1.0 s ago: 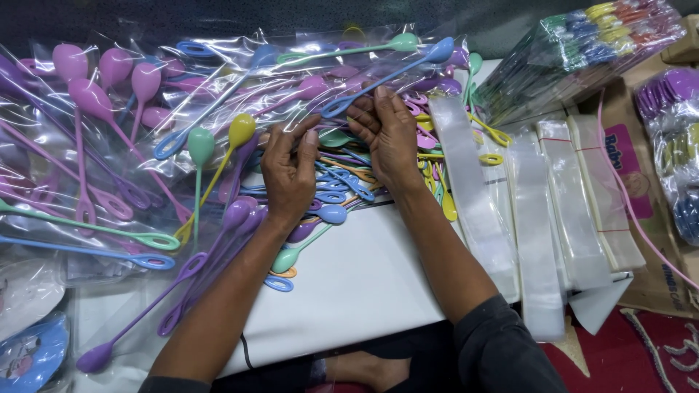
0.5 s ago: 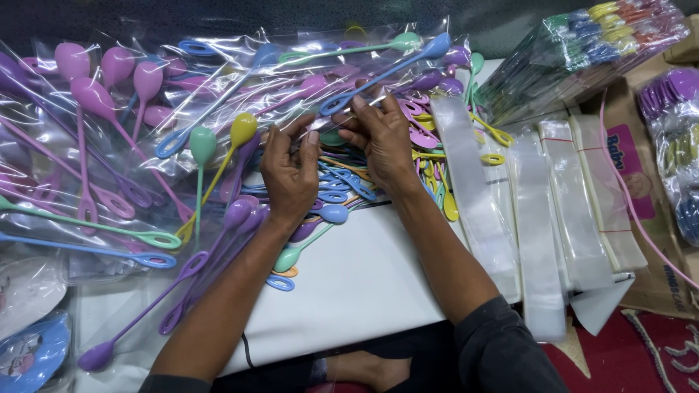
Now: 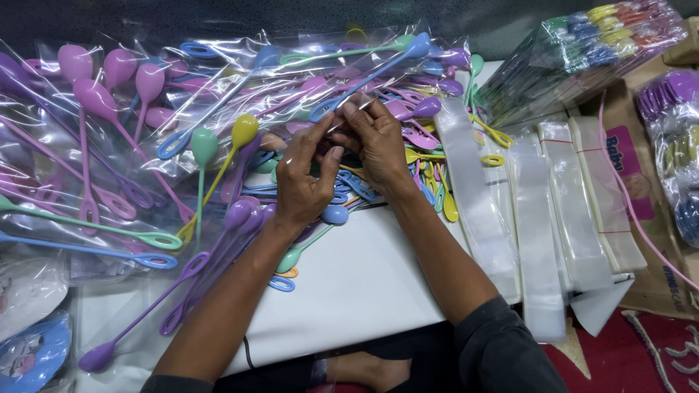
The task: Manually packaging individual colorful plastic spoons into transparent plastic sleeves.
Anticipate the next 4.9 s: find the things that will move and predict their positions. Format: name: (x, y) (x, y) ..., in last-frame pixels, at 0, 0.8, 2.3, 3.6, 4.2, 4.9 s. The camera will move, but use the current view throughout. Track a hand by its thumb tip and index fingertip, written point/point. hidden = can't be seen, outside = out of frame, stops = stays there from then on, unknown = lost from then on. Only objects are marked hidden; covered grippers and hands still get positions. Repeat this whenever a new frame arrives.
blue spoon in clear sleeve: (370, 77) (321, 110) (240, 155) stops
purple spoon in clear sleeve: hidden hidden hidden (387, 90) (395, 72) (392, 88)
left hand: (341, 146)/(335, 113) (340, 152)/(330, 116) (344, 153)/(341, 141) (356, 152)/(335, 120) (337, 141)/(320, 116) (328, 141)/(322, 132)
right hand: (350, 108)/(350, 105) (382, 93)/(369, 88) (389, 100)/(415, 68) (368, 103)/(348, 101) (361, 102)/(359, 93) (407, 83)/(398, 94)

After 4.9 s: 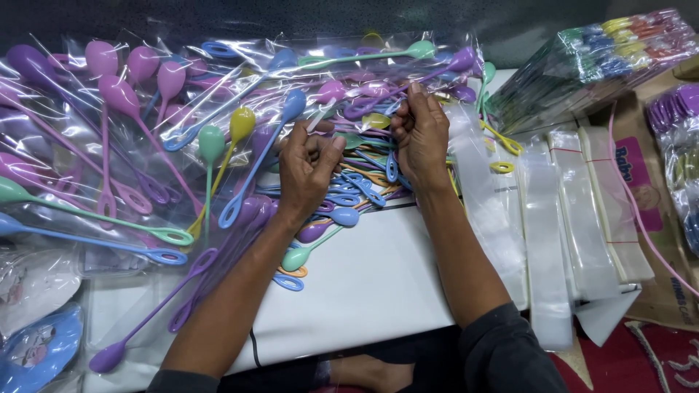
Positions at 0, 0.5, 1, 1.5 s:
purple spoon in clear sleeve: (411, 85) (410, 68) stops
left hand: (339, 139)/(333, 130) (362, 161)/(364, 145) stops
right hand: (417, 84)/(408, 94) (404, 87)/(401, 69) (422, 133)/(417, 73) (422, 111)/(441, 94)

